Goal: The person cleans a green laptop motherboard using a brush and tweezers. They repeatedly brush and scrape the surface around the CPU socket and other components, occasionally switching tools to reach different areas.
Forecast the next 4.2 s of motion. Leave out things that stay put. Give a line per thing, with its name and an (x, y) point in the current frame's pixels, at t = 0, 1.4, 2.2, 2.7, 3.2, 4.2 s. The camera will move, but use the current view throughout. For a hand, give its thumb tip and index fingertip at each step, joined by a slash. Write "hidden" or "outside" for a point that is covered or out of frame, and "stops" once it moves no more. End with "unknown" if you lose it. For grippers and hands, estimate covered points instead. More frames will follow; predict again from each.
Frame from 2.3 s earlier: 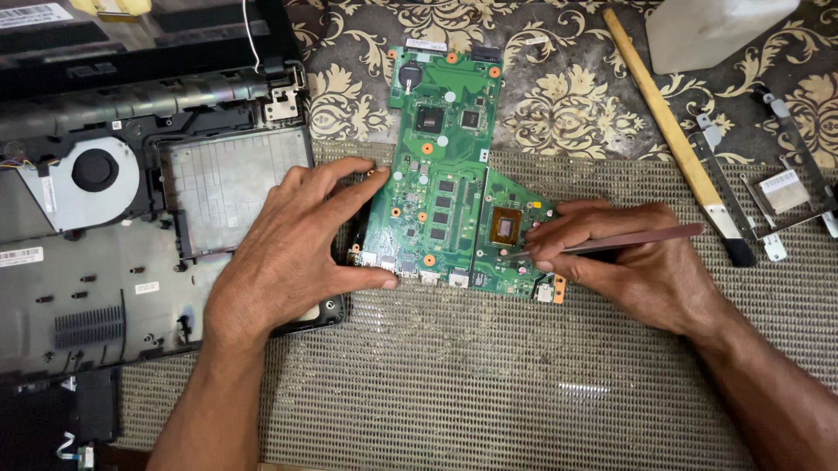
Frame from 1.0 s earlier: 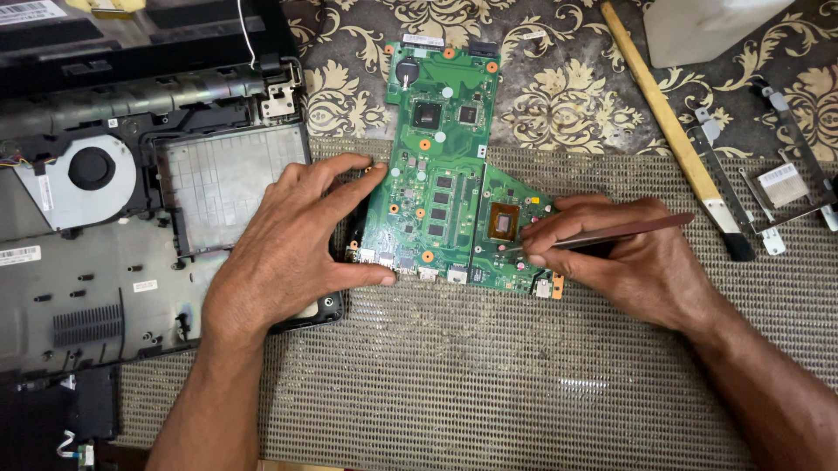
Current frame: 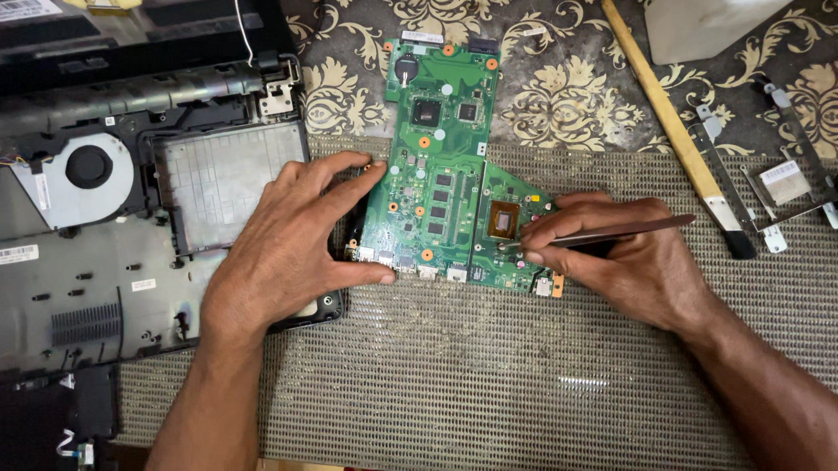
metal tweezers: (596, 234) (597, 232) (597, 231) (597, 232) (641, 312) (587, 380)
right hand: (530, 260)/(530, 245) (531, 257)/(532, 244) (531, 259)/(530, 242) (529, 260)/(529, 245) (622, 358)/(676, 356) (716, 235)/(752, 182)

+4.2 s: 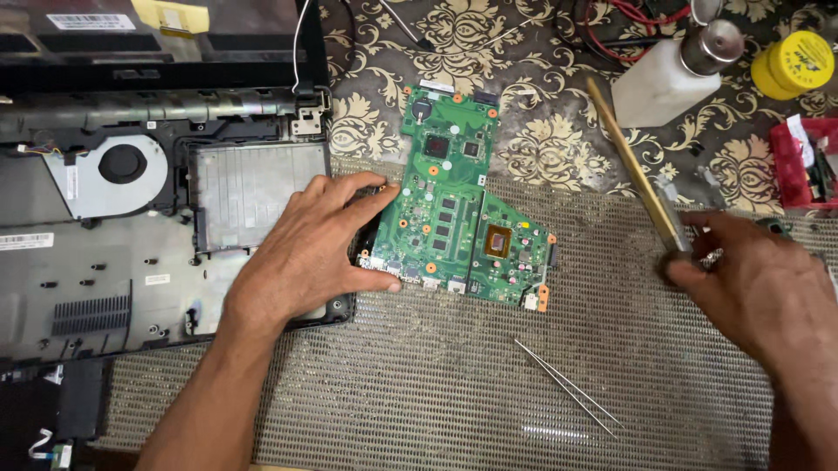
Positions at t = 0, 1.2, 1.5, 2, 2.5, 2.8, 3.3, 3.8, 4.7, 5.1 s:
wooden-handled brush: (639, 181) (645, 178) (650, 181) (750, 203) (701, 245) (646, 283) (642, 302) (675, 221) (663, 257) (674, 209)
right hand: (668, 265)/(694, 225) (662, 222)/(675, 202) (657, 223)/(680, 191) (721, 204)/(709, 220) (570, 289)/(571, 263) (501, 277)/(500, 277) (501, 298)/(503, 294) (527, 272)/(529, 269) (517, 273)/(517, 284) (532, 264)/(524, 257)

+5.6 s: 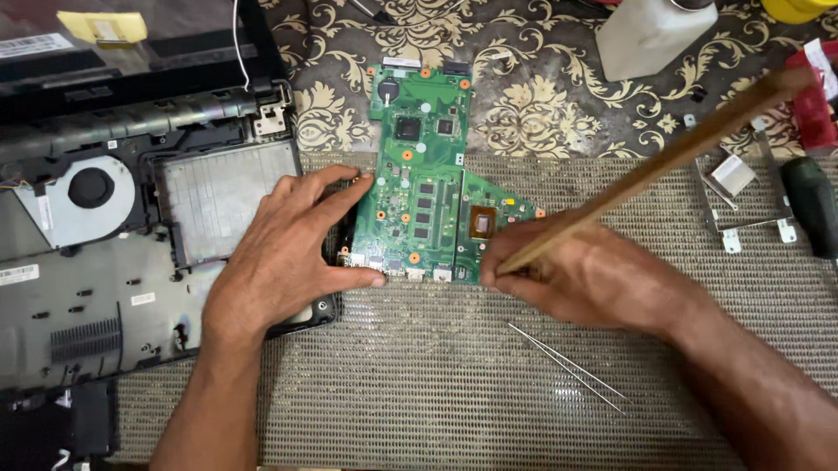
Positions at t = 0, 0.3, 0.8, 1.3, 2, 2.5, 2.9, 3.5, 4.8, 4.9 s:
wooden-handled brush: (648, 173) (666, 230) (642, 200) (598, 203) (670, 264) (698, 192) (699, 190) (699, 186) (653, 313) (628, 332)
right hand: (498, 284)/(488, 284) (499, 283)/(490, 285) (512, 263)/(506, 262) (509, 284)/(496, 278) (515, 317)/(520, 325) (532, 257)/(533, 262) (544, 268)/(546, 281) (592, 224)/(543, 268) (511, 258)/(511, 274) (496, 268)/(499, 281)

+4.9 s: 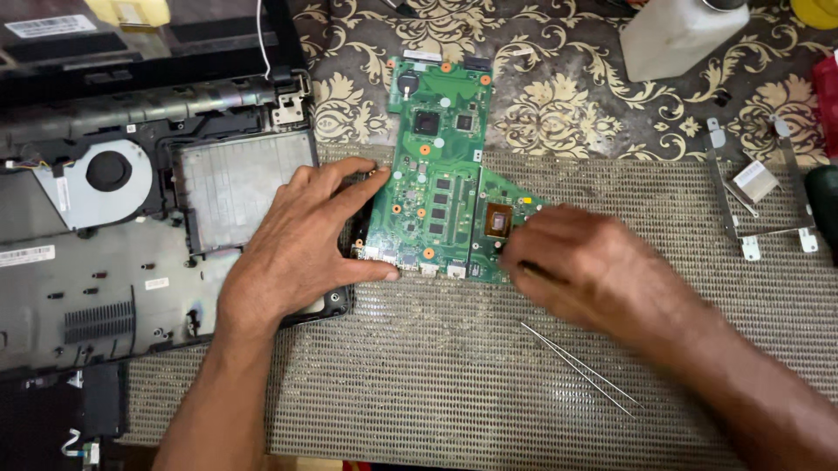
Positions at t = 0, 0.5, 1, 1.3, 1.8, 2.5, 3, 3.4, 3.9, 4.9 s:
wooden-handled brush: (648, 334) (644, 344) (655, 326) (656, 322) (682, 199) (670, 277) (679, 247) (671, 252) (683, 238) (674, 256)
right hand: (514, 265)/(516, 278) (491, 293)/(493, 294) (515, 282)/(508, 285) (509, 280)/(505, 283) (544, 238)/(539, 227) (519, 281)/(509, 281) (532, 243)/(526, 239) (529, 288)/(514, 287) (541, 246)/(535, 231) (530, 279)/(512, 275)

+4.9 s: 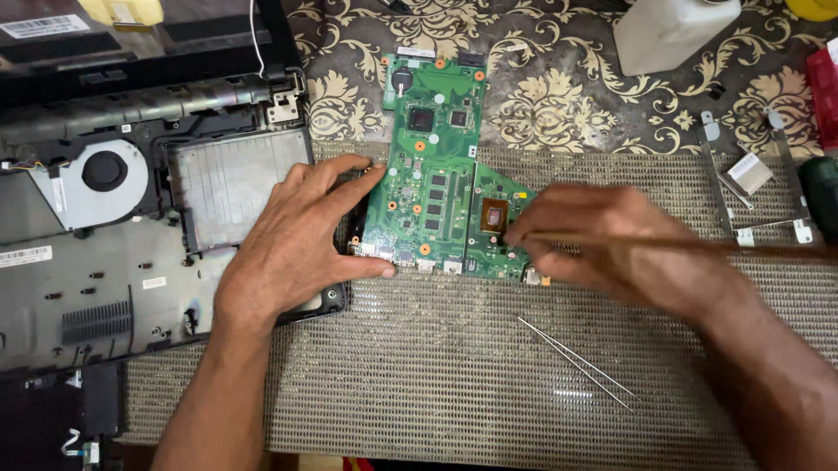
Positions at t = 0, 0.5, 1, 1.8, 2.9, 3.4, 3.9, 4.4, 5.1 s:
metal tweezers: (576, 360) (576, 360) (576, 360) (576, 360) (643, 172) (620, 212) (600, 216) (598, 214) (604, 210)
wooden-handled brush: (668, 245) (673, 221) (668, 253) (674, 168) (679, 159) stops
right hand: (526, 272)/(508, 269) (535, 273)/(520, 273) (533, 273)/(511, 267) (706, 253)/(706, 215) (588, 215)/(594, 195) (553, 247)/(554, 230) (549, 244)/(551, 237) (546, 244)/(550, 236) (556, 241)/(555, 228)

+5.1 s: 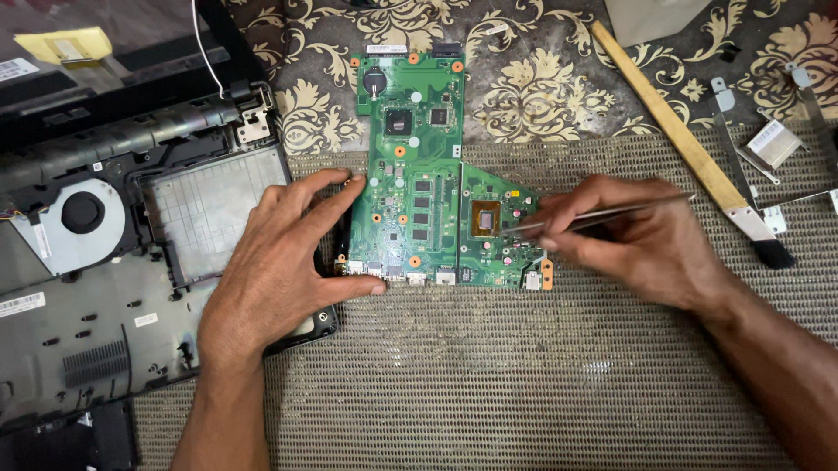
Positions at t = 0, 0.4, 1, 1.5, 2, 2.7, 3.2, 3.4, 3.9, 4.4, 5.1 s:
right hand: (551, 246)/(549, 233) (563, 238)/(558, 213) (546, 255)/(536, 236) stops

